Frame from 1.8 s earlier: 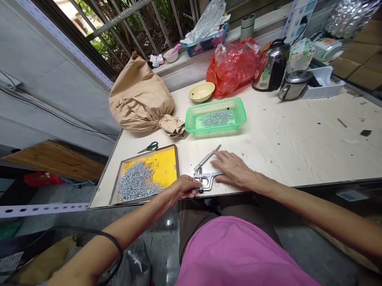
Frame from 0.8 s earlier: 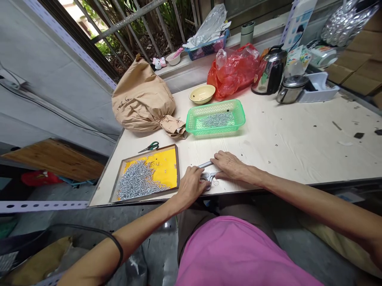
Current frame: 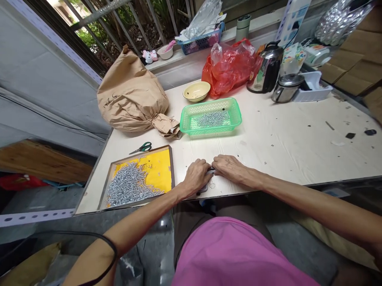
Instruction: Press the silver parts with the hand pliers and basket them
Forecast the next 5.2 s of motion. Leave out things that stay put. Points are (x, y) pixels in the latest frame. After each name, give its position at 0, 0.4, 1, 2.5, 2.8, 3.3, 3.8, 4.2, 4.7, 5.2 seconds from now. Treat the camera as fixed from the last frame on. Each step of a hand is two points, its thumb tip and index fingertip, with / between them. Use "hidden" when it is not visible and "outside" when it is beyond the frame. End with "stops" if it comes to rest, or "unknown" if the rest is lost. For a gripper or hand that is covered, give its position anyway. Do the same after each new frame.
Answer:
silver hand press pliers: (211, 169) (210, 169) (199, 176) (198, 179) (198, 179) (198, 179) (198, 180) (203, 175) stops
small silver part: hidden hidden hidden (147, 172) (153, 177) (147, 181) (177, 183) (193, 184) (195, 185) (196, 186)
left hand: (212, 174)/(210, 171) (212, 176)/(212, 167) (228, 193)/(228, 180) (146, 174)/(148, 178) (153, 179)/(154, 179) (147, 184)/(145, 180) (177, 184)/(175, 185) (194, 181)/(192, 185) (199, 182)/(195, 187) (203, 188)/(197, 192)
right hand: (215, 172)/(217, 171) (214, 174)/(216, 165) (201, 169)/(199, 168) (176, 165)/(174, 167) (147, 178)/(153, 177) (147, 179)/(143, 181) (190, 177)/(191, 179) (216, 176)/(216, 178) (216, 172)/(216, 175) (212, 179)/(205, 161)

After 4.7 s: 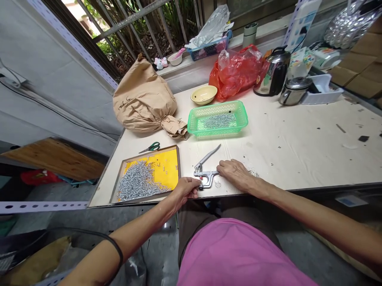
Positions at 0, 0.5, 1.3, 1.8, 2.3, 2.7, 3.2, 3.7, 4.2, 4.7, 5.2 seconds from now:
silver hand press pliers: (209, 172) (209, 174) (208, 174) (214, 169) (214, 167) (213, 166) (207, 172) (207, 171) (208, 178) (206, 175) (206, 174)
left hand: (205, 180)/(201, 185) (208, 186)/(203, 190) (202, 182)/(199, 189) (214, 178)/(212, 160) (217, 172)/(214, 166) (218, 172)/(215, 163) (234, 194)/(231, 176) (233, 198)/(231, 183) (159, 167)/(161, 172) (162, 173)/(164, 176) (190, 177)/(191, 179)
right hand: (222, 171)/(222, 174) (217, 178)/(212, 161) (215, 176)/(209, 163) (224, 176)/(216, 160) (220, 169)/(221, 166) (219, 171)/(219, 164) (210, 158)/(209, 158) (190, 184)/(192, 186) (206, 121)/(201, 112) (211, 174)/(212, 176) (214, 176)/(214, 178)

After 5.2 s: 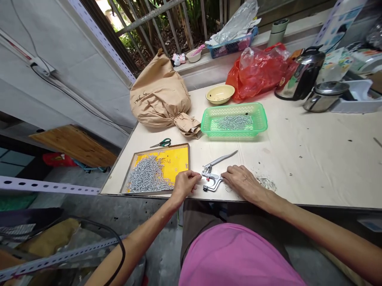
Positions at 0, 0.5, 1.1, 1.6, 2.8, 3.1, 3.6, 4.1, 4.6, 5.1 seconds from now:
silver hand press pliers: (216, 176) (216, 176) (218, 174) (219, 175) (228, 172) (233, 171) (232, 169) (223, 172) (219, 178) (219, 178)
small silver part: (201, 176) (207, 182) (210, 183) (209, 184) hidden hidden hidden (210, 184) hidden hidden
left hand: (200, 177)/(201, 179) (209, 179)/(208, 183) (212, 182)/(208, 186) (212, 182)/(207, 187) (227, 182)/(229, 168) (232, 179)/(233, 165) (234, 172)/(230, 171) (245, 193)/(249, 185) (217, 205)/(219, 202) (161, 177)/(160, 179)
right hand: (225, 179)/(225, 180) (229, 179)/(226, 181) (230, 176)/(227, 177) (230, 179)/(225, 152) (234, 180)/(232, 167) (240, 180)/(239, 168) (237, 170)/(238, 172) (239, 155)/(241, 156) (206, 187)/(208, 188) (222, 129)/(218, 125)

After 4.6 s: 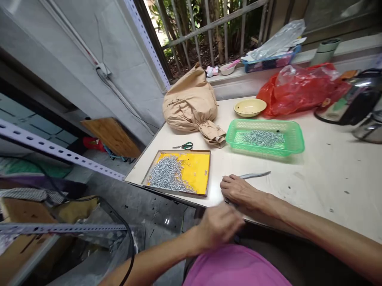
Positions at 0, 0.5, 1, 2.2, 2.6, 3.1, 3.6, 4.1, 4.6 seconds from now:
silver hand press pliers: (240, 188) (240, 188) (240, 188) (244, 185) (243, 184) (248, 178) (249, 183) (241, 181) (243, 188)
small silver part: hidden hidden (184, 167) (235, 193) (235, 193) (234, 193) (232, 192) (231, 192) hidden
left hand: (238, 218)/(240, 215) (181, 176)/(179, 178) (186, 170)/(187, 171) (238, 193)/(232, 197) (239, 192)/(233, 197) (250, 189)/(253, 173) (255, 184)/(254, 180) (263, 207)/(268, 197) (273, 241)/(273, 229)
right hand: (225, 196)/(227, 198) (252, 141)/(248, 136) (250, 194)/(249, 194) (256, 194)/(251, 175) (254, 191)/(252, 170) (254, 189)/(255, 176) (258, 186)/(260, 182) (267, 179)/(268, 179) (231, 191)/(233, 195)

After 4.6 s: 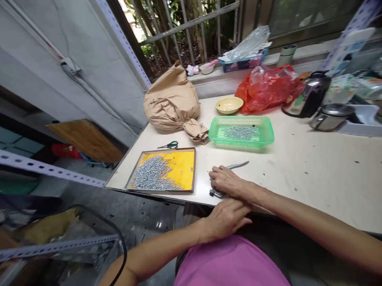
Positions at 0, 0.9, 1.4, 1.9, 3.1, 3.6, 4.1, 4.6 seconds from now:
small silver part: hidden hidden (179, 171) (174, 177) (177, 171) (174, 170) (169, 170) (173, 177)
left hand: (250, 224)/(251, 214) (170, 170)/(170, 172) (182, 169)/(180, 171) (177, 176)/(176, 177) (176, 172)/(175, 173) (175, 170)/(174, 170) (176, 168)/(174, 172) (176, 177)/(174, 178)
right hand: (214, 185)/(217, 188) (230, 142)/(229, 136) (178, 172)/(176, 169) (173, 178)/(177, 177) (176, 165)/(177, 167) (174, 166)/(176, 169) (171, 166)/(174, 170) (172, 171)/(175, 178)

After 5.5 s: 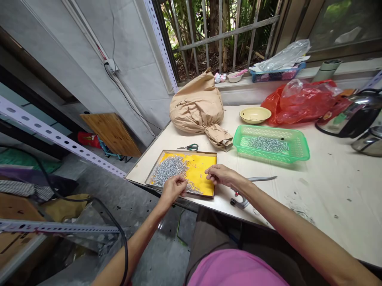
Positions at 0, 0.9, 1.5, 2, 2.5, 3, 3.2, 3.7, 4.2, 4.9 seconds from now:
silver hand press pliers: (247, 195) (249, 191) (252, 190) (253, 190) (253, 188) (263, 186) (268, 185) (270, 179) (263, 181) (263, 182)
small silver part: (186, 181) (238, 193) (240, 194) (240, 195) (239, 196) hidden hidden hidden hidden hidden
left hand: (189, 183)/(187, 184) (242, 191)/(238, 193) (243, 195)/(238, 196) (245, 198)/(240, 198) (243, 196)/(239, 198) (256, 196)/(259, 177) (261, 194)/(262, 178) (268, 186)/(260, 184) (267, 198)/(269, 198) (207, 178)/(207, 177)
right hand: (203, 172)/(207, 174) (266, 199)/(266, 201) (269, 197)/(267, 200) (264, 202)/(259, 176) (261, 197)/(256, 176) (267, 199)/(260, 176) (271, 199)/(268, 184) (265, 184)/(269, 186) (272, 174)/(271, 178) (241, 199)/(240, 204)

